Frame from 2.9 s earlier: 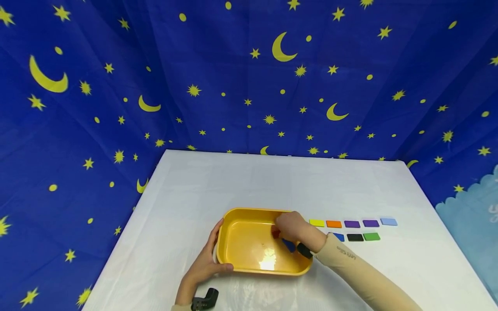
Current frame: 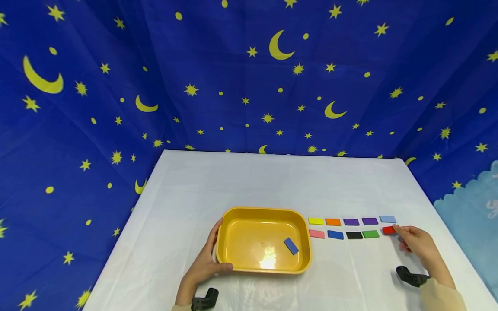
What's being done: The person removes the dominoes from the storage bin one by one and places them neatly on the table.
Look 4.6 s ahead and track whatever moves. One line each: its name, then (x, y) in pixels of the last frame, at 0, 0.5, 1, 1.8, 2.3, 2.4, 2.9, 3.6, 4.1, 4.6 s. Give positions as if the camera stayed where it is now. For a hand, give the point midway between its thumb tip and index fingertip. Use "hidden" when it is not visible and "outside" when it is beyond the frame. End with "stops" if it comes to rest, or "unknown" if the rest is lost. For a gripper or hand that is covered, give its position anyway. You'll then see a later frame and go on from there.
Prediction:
blue domino: (291, 246) (291, 246) (291, 246) (291, 246) (295, 253) (296, 253) (296, 253) (298, 256) (286, 245) (319, 224)

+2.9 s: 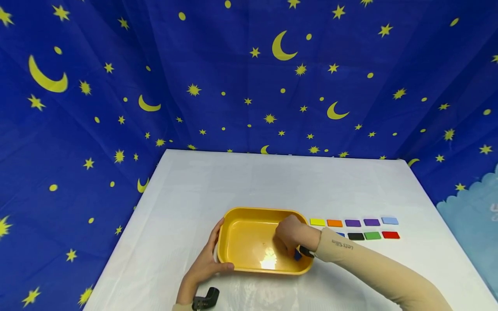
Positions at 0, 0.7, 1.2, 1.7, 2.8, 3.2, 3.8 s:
blue domino: (297, 254) (299, 256) (287, 245) (321, 225) (320, 249) stops
right hand: (289, 252) (289, 251) (289, 239) (326, 228) (327, 253) stops

